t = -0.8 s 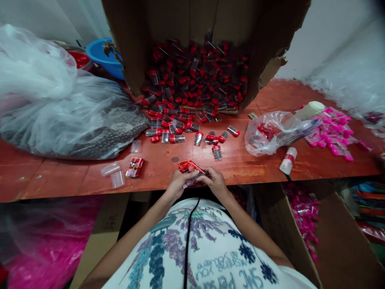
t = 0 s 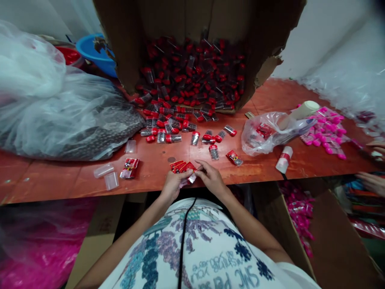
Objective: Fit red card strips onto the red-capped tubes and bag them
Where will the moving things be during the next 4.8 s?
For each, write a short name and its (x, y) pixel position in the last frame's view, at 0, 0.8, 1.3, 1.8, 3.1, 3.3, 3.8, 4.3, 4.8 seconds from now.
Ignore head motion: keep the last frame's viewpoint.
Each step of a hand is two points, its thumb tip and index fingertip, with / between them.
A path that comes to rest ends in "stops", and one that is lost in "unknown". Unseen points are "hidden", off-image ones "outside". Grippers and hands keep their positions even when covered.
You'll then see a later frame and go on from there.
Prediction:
stack of red printed sleeves: (182, 168) (170, 164) (171, 163) (170, 162) (174, 165) (178, 167) (179, 169) (169, 166) (160, 164)
red-capped tube: (214, 153) (193, 170) (191, 170) (189, 170) (186, 171) (189, 168) (210, 159) (227, 158) (227, 158)
red-capped tube: (195, 138) (195, 138) (195, 138) (195, 138) (195, 138) (195, 138) (195, 138) (195, 138) (188, 146)
left hand: (194, 171)/(191, 167) (180, 161)/(177, 161) (184, 163)/(180, 161) (185, 166)/(179, 162) (189, 171)/(182, 159) (192, 173)/(188, 165) (188, 168)/(187, 164) (182, 165)/(178, 161) (166, 159)/(164, 157)
right hand: (197, 172)/(194, 162) (196, 175)/(192, 163) (193, 177)/(189, 165) (195, 178)/(189, 167) (192, 177)/(194, 163) (195, 174)/(194, 165) (218, 165)/(218, 161) (187, 165)/(181, 158) (184, 155)/(185, 151)

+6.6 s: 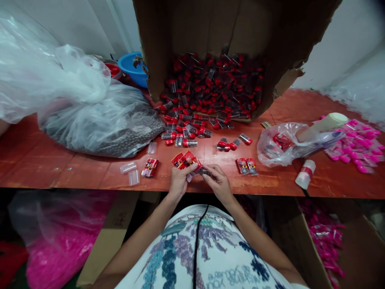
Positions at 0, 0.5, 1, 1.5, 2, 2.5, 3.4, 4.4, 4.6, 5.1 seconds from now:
stack of red printed sleeves: (182, 161) (184, 163) (190, 163) (195, 169) (196, 174) (182, 176) (183, 172) (164, 165) stops
red-capped tube: (198, 167) (198, 167) (200, 168) (206, 170) (220, 166) (233, 162) stops
red-capped tube: hidden hidden hidden hidden hidden (200, 132) (205, 134) (177, 162) stops
red-capped tube: (223, 146) (223, 146) (223, 146) (223, 146) (222, 145) (204, 143) (202, 149) stops
left hand: (197, 165)/(191, 162) (200, 168)/(195, 165) (204, 170)/(200, 167) (207, 173)/(205, 171) (202, 171)/(200, 168) (189, 174)/(186, 172) (190, 172)/(187, 169) (174, 163)/(171, 160) stops
right hand: (205, 176)/(202, 165) (205, 176)/(206, 164) (206, 173)/(208, 164) (208, 173)/(207, 167) (222, 151)/(219, 146) (209, 148)/(204, 140) (202, 138)/(207, 126) (199, 132)/(192, 128) (198, 131)/(192, 128) (193, 132)/(191, 132)

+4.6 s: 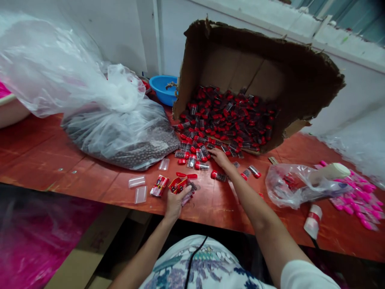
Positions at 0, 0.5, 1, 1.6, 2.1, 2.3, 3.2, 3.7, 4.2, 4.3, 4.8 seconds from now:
red-capped tube: (191, 185) (193, 183) (192, 181) (190, 181) (186, 178) (187, 178) (192, 181) stops
left hand: (191, 187)/(187, 182) (191, 185)/(187, 180) (190, 185)/(186, 183) (187, 185)/(183, 183) (184, 183)/(180, 181) (185, 183)/(182, 180) (189, 185)/(186, 181) stops
right hand: (212, 155)/(207, 151) (208, 155)/(206, 154) (181, 155)/(178, 154) (174, 155)/(174, 155) (173, 154)/(173, 154) (184, 160)/(181, 160) (197, 170)/(193, 163) (195, 170)/(189, 170) (171, 160)/(166, 160) (172, 161)/(168, 161) (175, 181)/(167, 177)

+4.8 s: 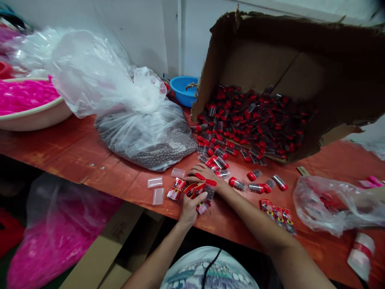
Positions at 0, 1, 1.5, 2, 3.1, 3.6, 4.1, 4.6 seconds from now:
stack of red printed sleeves: (195, 191) (196, 192) (195, 192) (195, 190) (231, 215) (233, 209) (231, 208) (235, 204)
red-capped tube: (209, 189) (210, 189) (209, 189) (209, 188) (252, 223) (250, 214) (254, 216) (256, 214)
left hand: (206, 193)/(201, 183) (207, 193)/(203, 185) (205, 192)/(203, 185) (205, 192)/(202, 185) (246, 226)/(241, 211) (249, 222)/(242, 210) (245, 215)/(241, 209) (248, 208)/(241, 205)
right hand: (191, 185)/(184, 180) (213, 167)/(207, 167) (190, 154)/(193, 154) (212, 166)/(209, 165) (262, 236)/(246, 187) (243, 229)/(252, 199) (249, 230)/(259, 200) (250, 225)/(263, 200)

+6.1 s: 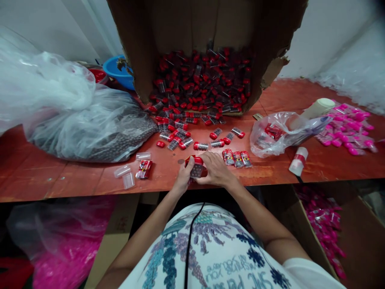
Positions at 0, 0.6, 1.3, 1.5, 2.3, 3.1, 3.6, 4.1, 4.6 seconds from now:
stack of red printed sleeves: (188, 165) (180, 170) (188, 174) (188, 174) (174, 166) (175, 165) (176, 165) (179, 164) (183, 165)
red-capped tube: (197, 168) (205, 161) (205, 160) (205, 160) (202, 165) (203, 168) stops
left hand: (194, 157)/(198, 161) (185, 162)/(185, 160) (197, 175)/(197, 174) (198, 176)/(197, 175) (182, 161)/(181, 162) (185, 160)/(182, 161) (188, 163)/(185, 164) (192, 165)/(188, 163) (198, 169)/(190, 160)
right hand: (197, 177)/(197, 160) (203, 171)/(206, 150) (203, 176)/(200, 173) (204, 175)/(202, 170) (198, 171)/(201, 158) (199, 174)/(201, 161) (198, 174)/(202, 162) (198, 175)/(202, 165) (200, 175)/(201, 166)

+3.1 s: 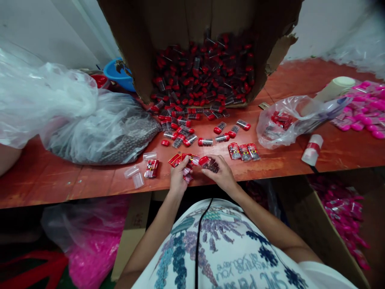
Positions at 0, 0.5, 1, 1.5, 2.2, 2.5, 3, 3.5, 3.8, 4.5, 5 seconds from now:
stack of red printed sleeves: (180, 162) (181, 162) (183, 161) (188, 162) (190, 160) (196, 162) (194, 168) (189, 165) (184, 162) stops
red-capped tube: (209, 164) (209, 163) (208, 164) (209, 164) (206, 165) (207, 164) (232, 153) (228, 156) stops
red-capped tube: (205, 142) (205, 142) (205, 142) (205, 142) (205, 142) (205, 142) (205, 142) (205, 142) (203, 144) (208, 163) (207, 165)
left hand: (190, 157)/(187, 158) (193, 159)/(190, 160) (197, 161)/(193, 160) (203, 165)/(195, 156) (205, 167)/(197, 155) (208, 168)/(204, 166) (201, 165)/(201, 162) (199, 164)/(195, 163) (190, 160)/(188, 160) (194, 158)/(192, 159) (193, 158)/(191, 159)
right hand: (204, 170)/(206, 157) (204, 170)/(207, 157) (204, 171)/(207, 160) (206, 171)/(206, 161) (209, 174)/(206, 158) (206, 174)/(203, 159) (228, 159)/(229, 153) (207, 159)/(200, 154) (206, 149)/(202, 144) (210, 168)/(208, 163) (208, 171)/(206, 165)

